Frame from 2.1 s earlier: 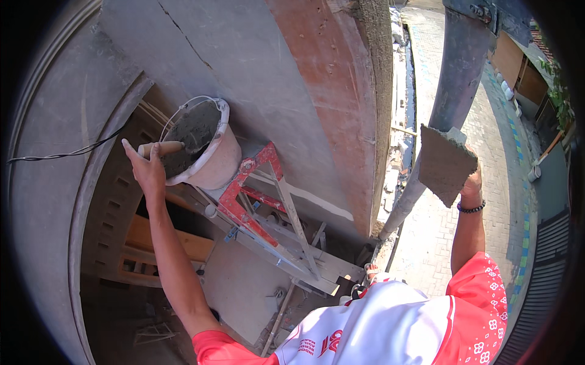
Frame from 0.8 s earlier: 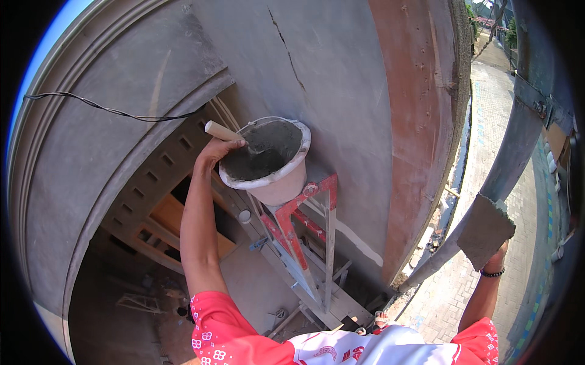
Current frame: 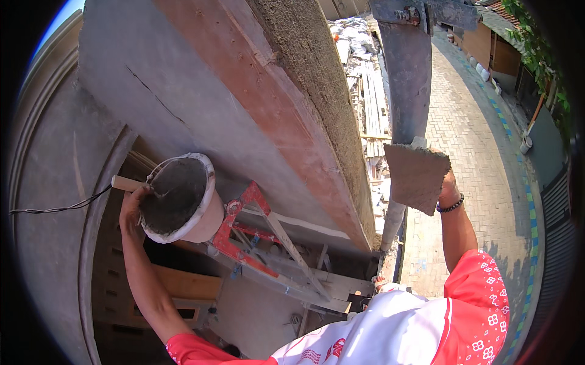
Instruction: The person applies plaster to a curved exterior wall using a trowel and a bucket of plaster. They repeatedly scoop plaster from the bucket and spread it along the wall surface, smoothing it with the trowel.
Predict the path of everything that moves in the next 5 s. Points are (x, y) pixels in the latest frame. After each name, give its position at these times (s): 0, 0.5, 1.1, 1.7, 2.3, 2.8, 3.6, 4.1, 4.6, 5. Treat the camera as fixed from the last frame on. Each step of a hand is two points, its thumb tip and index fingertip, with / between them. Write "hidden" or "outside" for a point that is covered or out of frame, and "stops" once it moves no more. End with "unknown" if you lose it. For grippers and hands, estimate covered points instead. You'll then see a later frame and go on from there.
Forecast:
rectangular plastering float: (417, 177) (426, 168) (210, 209) (208, 215) (199, 234) (222, 207) (371, 255) (383, 239) (377, 228) (381, 220)
white plaster bucket: (183, 200) (186, 209) (184, 210) (182, 212) (188, 208) (190, 205) (184, 196) (182, 196) (190, 196) (190, 196)
wooden-handled trowel: (134, 186) (128, 207) (137, 211) (133, 212) (130, 212) (128, 209) (130, 216) (132, 219) (145, 220) (145, 220)
left hand: (146, 189)/(147, 185) (145, 206)/(143, 203) (151, 211)/(145, 207) (148, 208)/(143, 204) (148, 208)/(144, 203) (147, 204)/(144, 201) (144, 206)/(148, 207) (142, 212)/(143, 210) (165, 248)/(132, 251) (288, 211)/(245, 177)
right hand: (427, 177)/(414, 153) (434, 168)/(422, 146) (214, 197)/(214, 194) (203, 204)/(206, 206) (199, 221)/(197, 228) (231, 192)/(215, 200) (374, 240)/(355, 235) (388, 240)/(381, 230) (383, 230)/(374, 219) (391, 227)/(375, 212)

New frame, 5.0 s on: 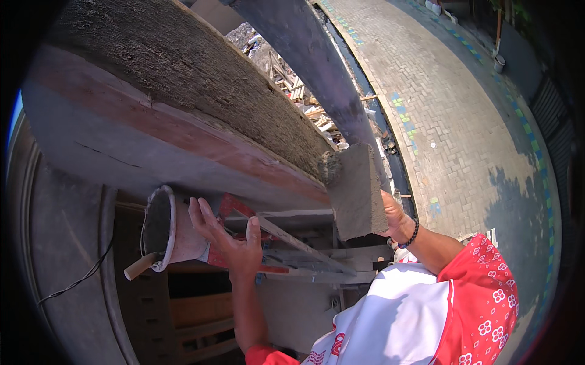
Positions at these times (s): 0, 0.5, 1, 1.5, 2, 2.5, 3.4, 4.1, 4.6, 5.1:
rectangular plastering float: (356, 192) (371, 197) (345, 185) (342, 177) (336, 163) (337, 176) (336, 165) (335, 171) (346, 180) (342, 165)
left hand: (252, 216)/(199, 200) (282, 184)/(232, 153) (279, 184)/(233, 153) (281, 185)/(233, 154) (286, 185)/(232, 156) (292, 187)/(236, 156) (292, 186)/(233, 154) (292, 180)/(232, 158) (300, 174)/(229, 162) (307, 158)/(229, 161)
right hand: (368, 195)/(348, 184) (380, 205)/(365, 192) (354, 188)/(347, 165) (353, 179)/(355, 162) (336, 168)/(343, 147) (340, 184)/(345, 159) (338, 167)/(343, 155) (340, 177)/(345, 159) (348, 182)/(354, 169) (343, 167)/(347, 158)

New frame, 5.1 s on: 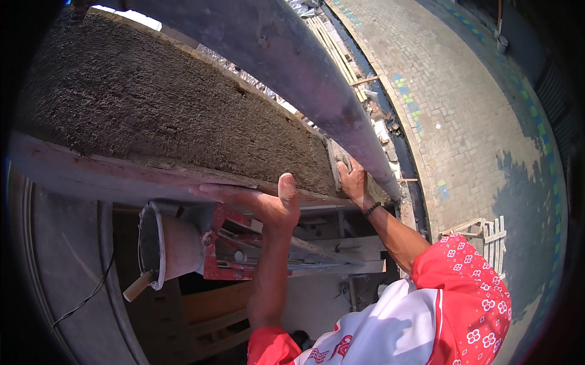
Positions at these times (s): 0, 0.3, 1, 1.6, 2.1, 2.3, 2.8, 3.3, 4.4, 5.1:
rectangular plastering float: (339, 163) (322, 163) (331, 166) (337, 159) (328, 150) (323, 164) (315, 142) (320, 138) (328, 173) (311, 173)
right hand: (340, 166)/(345, 155) (328, 165)/(332, 155) (330, 163)/(333, 153) (336, 160)/(342, 152) (329, 155)/(337, 142) (324, 160)/(330, 146) (318, 147)/(326, 134) (324, 142)/(330, 131) (330, 172)/(337, 158) (318, 179)/(325, 150)

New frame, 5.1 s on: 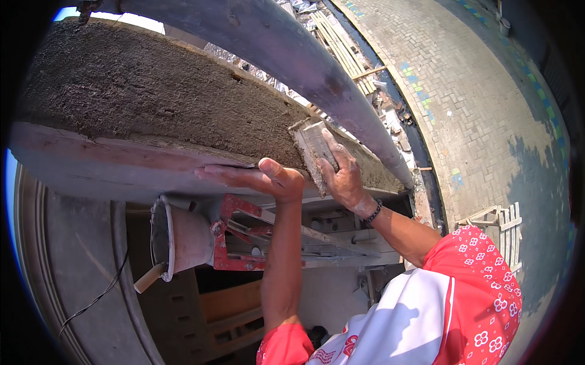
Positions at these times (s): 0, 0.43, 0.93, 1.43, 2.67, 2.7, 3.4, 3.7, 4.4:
rectangular plastering float: (316, 155) (301, 135) (287, 135) (267, 92) (383, 160) (384, 162) (350, 213) (204, 229) (202, 207)
wooden-handled trowel: (151, 276) (151, 276) (151, 276) (151, 276) (151, 276) (151, 276) (166, 269) (167, 276) (173, 273)
left hand: (266, 158)/(208, 167) (263, 163)/(206, 167) (274, 167)/(211, 170) (281, 161)/(217, 165) (167, 266)/(160, 288) (164, 267)/(160, 291) (170, 257)/(163, 257) (168, 259)/(162, 260) (173, 259)/(166, 262)
right hand: (324, 161)/(329, 131) (306, 138)/(314, 115) (295, 141)/(299, 116) (274, 101)/(279, 74) (375, 172)/(378, 150) (378, 174)/(381, 151) (358, 211)/(348, 190) (199, 219)/(183, 207) (191, 207)/(194, 204)

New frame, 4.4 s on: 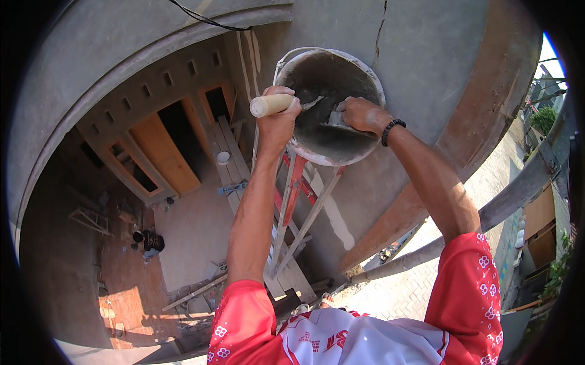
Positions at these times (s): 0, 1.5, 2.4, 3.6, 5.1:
rectangular plastering float: (346, 123) (319, 132) (406, 258) (477, 219) (452, 188)
white plaster bucket: (329, 107) (327, 106) (292, 95) (287, 94) (287, 95)
wooden-handled trowel: (275, 104) (270, 88) (233, 69) (229, 68) (228, 70)
left hand: (297, 104)/(292, 96) (294, 89)/(283, 70) (256, 74)/(250, 72) (252, 72)/(246, 74) (251, 73)/(243, 75)
right hand: (346, 113)/(343, 113) (329, 123)/(325, 130) (419, 264)/(414, 250) (480, 226)/(478, 216) (447, 199)/(456, 186)

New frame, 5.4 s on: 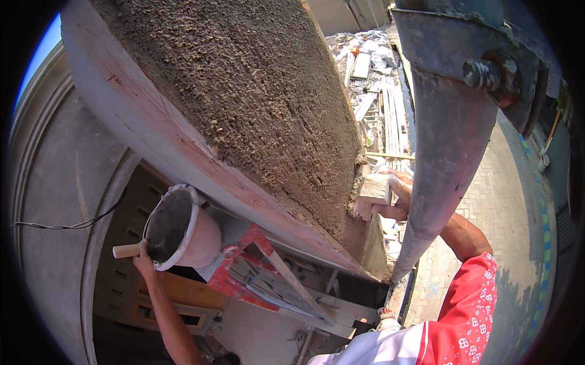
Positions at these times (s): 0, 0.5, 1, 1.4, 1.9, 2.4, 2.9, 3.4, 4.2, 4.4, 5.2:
rectangular plastering float: (371, 193) (384, 184) (371, 131) (347, 132) (390, 208) (379, 192) (375, 173) (392, 177) (445, 252) (444, 276) (428, 294)
wooden-handled trowel: (131, 250) (130, 250) (129, 250) (129, 249) (129, 249) (130, 249) (130, 249) (130, 246) (129, 245) (136, 237) (136, 238)
left hand: (143, 240)/(144, 239) (143, 240)/(143, 239) (142, 239)/(143, 240) (141, 239)/(144, 240) (142, 238)/(143, 239) (143, 239)/(144, 238) (143, 238)/(144, 238) (143, 237)/(144, 237) (147, 235)/(151, 229) (154, 234)/(152, 227) (154, 238)/(149, 229)
right hand: (376, 209)/(373, 184) (379, 208)/(382, 182) (368, 146)/(378, 120) (362, 158)/(366, 126) (387, 223)/(389, 204) (377, 204)/(383, 184) (379, 187)/(382, 167) (384, 190)/(389, 173) (445, 255)/(450, 252) (442, 279)/(447, 273) (435, 294)/(438, 290)

